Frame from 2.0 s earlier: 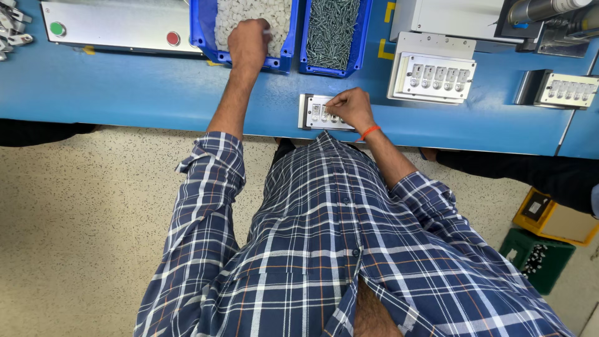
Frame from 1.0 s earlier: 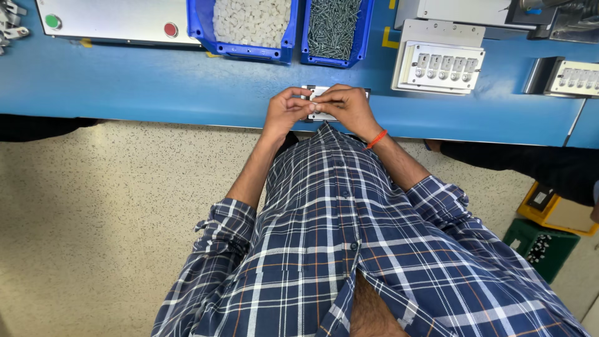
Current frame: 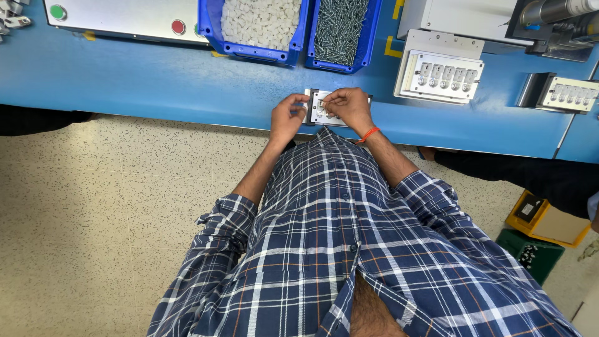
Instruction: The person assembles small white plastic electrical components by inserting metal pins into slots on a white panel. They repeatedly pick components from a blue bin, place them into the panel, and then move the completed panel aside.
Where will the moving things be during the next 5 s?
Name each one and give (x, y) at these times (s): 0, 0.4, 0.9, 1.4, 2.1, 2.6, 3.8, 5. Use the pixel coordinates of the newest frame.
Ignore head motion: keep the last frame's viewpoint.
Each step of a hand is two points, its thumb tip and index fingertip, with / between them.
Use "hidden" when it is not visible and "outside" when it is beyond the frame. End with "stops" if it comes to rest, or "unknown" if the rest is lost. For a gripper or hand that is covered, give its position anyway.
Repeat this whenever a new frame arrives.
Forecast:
white five-slot panel: (338, 108) (338, 108) (338, 108) (338, 108) (338, 108) (338, 108) (292, 109) (535, 152)
white five-slot panel: (446, 77) (446, 77) (446, 77) (446, 77) (446, 77) (446, 77) (446, 77) (425, 87)
white five-slot panel: (572, 95) (572, 95) (572, 95) (572, 95) (572, 95) (572, 95) (572, 95) (566, 123)
handful of white plastic components: hidden hidden hidden (312, 101) (309, 110) (256, 112) hidden hidden
left hand: (304, 110)/(308, 97) (319, 117)/(318, 99) (320, 113)/(318, 99) (323, 108)/(320, 95) (300, 97)/(310, 99) (255, 84)/(267, 82) (241, 90)/(248, 94) (413, 110)/(446, 63)
right hand: (325, 105)/(325, 101) (325, 105)/(326, 101) (323, 105)/(326, 98) (352, 106)/(353, 92) (353, 119)/(360, 104) (249, 123)/(241, 102) (296, 126)/(293, 100) (534, 144)/(551, 103)

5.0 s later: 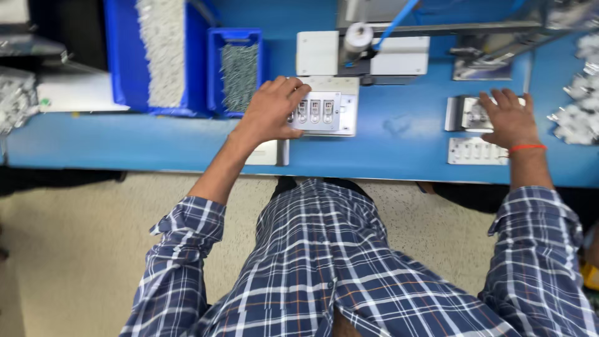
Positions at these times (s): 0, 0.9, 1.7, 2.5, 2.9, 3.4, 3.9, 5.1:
white five-slot panel: (312, 110) (255, 147) (241, 139) stops
white five-slot panel: (490, 113) (265, 135) (271, 116) (274, 94) stops
left hand: (296, 133)/(306, 91) (250, 160)/(255, 132) (282, 157)/(279, 123) (232, 134)/(227, 121) (235, 85)/(230, 72) (259, 77)/(260, 78) (256, 75)/(260, 69) (256, 59)/(260, 55)
right hand: (484, 137)/(485, 94) (328, 139)/(316, 99) (303, 135)/(303, 87) outside (382, 118)/(389, 106) unknown

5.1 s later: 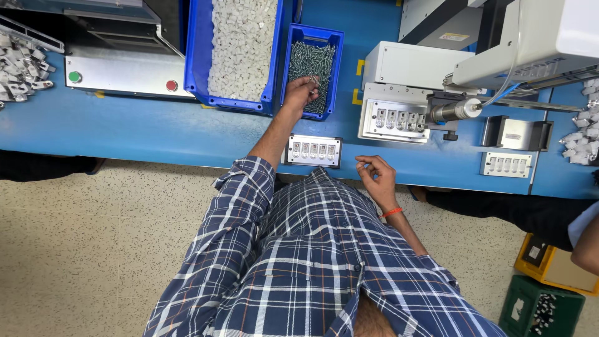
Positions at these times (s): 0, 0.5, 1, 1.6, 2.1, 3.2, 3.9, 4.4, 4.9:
handful of metal pins: (310, 89) (310, 97) (317, 145) (318, 157) (294, 167) (312, 161) (298, 163) (312, 162) (294, 166)
left hand: (315, 82)/(318, 78) (309, 89)/(312, 86) (315, 131)/(323, 129) (319, 146)/(327, 144) (300, 153)/(305, 146) (319, 164)/(320, 160) (306, 158)/(310, 158) (320, 161)/(322, 161) (299, 171)/(301, 155)
right hand: (358, 165)/(357, 158) (354, 155)/(353, 149) (332, 148)/(333, 138) (330, 150)/(331, 145) (344, 152)/(346, 150) (324, 161)/(322, 156) (333, 151)/(334, 146) (329, 159)/(328, 154) (327, 150)/(326, 147)

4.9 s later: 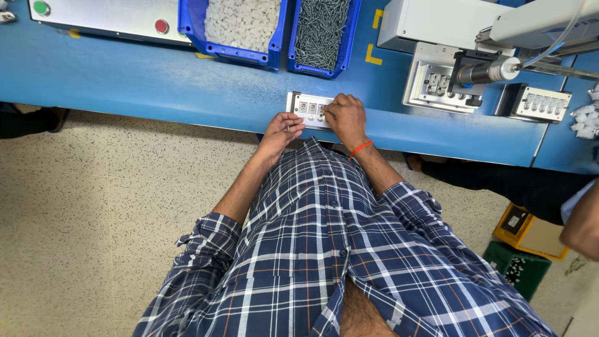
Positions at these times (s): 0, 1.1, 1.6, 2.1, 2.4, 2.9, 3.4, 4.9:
left hand: (293, 134)/(296, 117) (288, 120)/(288, 102) (289, 123)/(283, 112) (300, 133)/(298, 120) (300, 134)/(302, 124) (293, 110)/(294, 103) (293, 112)/(291, 102) (239, 6)/outside
right hand: (325, 113)/(325, 110) (322, 113)/(322, 107) (307, 118)/(306, 110) (304, 128)/(302, 123) (307, 136)/(307, 129) (314, 113)/(314, 110) (310, 115)/(312, 112) (318, 126)/(319, 117)

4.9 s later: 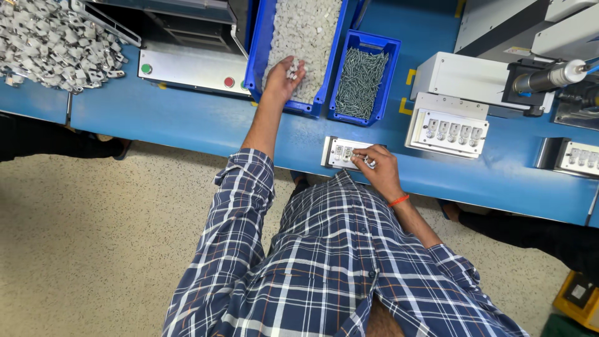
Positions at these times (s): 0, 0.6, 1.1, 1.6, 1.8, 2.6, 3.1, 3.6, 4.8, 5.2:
handful of small white plastic caps: (294, 70) (311, 118) (329, 167) (325, 166) (323, 166) (324, 180) hidden hidden (333, 168) (333, 169)
left hand: (289, 63)/(293, 56) (291, 62)/(295, 67) (336, 160)/(337, 163) (333, 160)/(340, 160) (324, 157)/(329, 154) (328, 168)/(333, 166) (346, 165)/(350, 163) (326, 160)/(333, 159) (338, 167)/(341, 159) (339, 166)/(343, 162)
right hand: (353, 160)/(355, 152) (346, 163)/(347, 155) (339, 165)/(337, 155) (364, 157)/(364, 153) (385, 152)/(383, 146) (375, 164)/(376, 164) (347, 176)/(351, 163) (368, 159)/(367, 155) (374, 162)/(375, 158) (375, 164)/(376, 160)

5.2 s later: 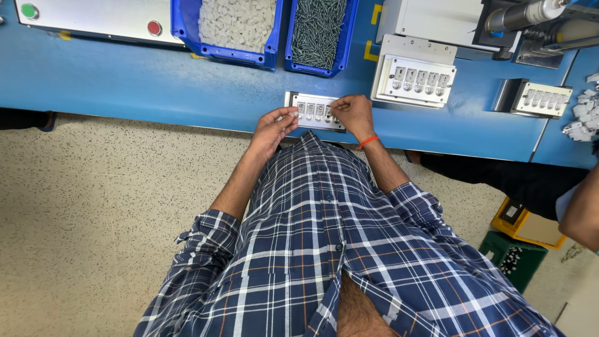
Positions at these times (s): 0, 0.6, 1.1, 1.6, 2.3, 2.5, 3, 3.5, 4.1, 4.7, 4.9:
right hand: (332, 110)/(333, 106) (325, 112)/(327, 104) (321, 110)/(321, 102) (321, 110)/(323, 106) (323, 112)/(325, 107) (324, 112)/(326, 107) (305, 120)/(302, 108) (320, 110)/(319, 105) (315, 111)/(316, 107) (303, 117)/(302, 105) (304, 115)/(302, 107)

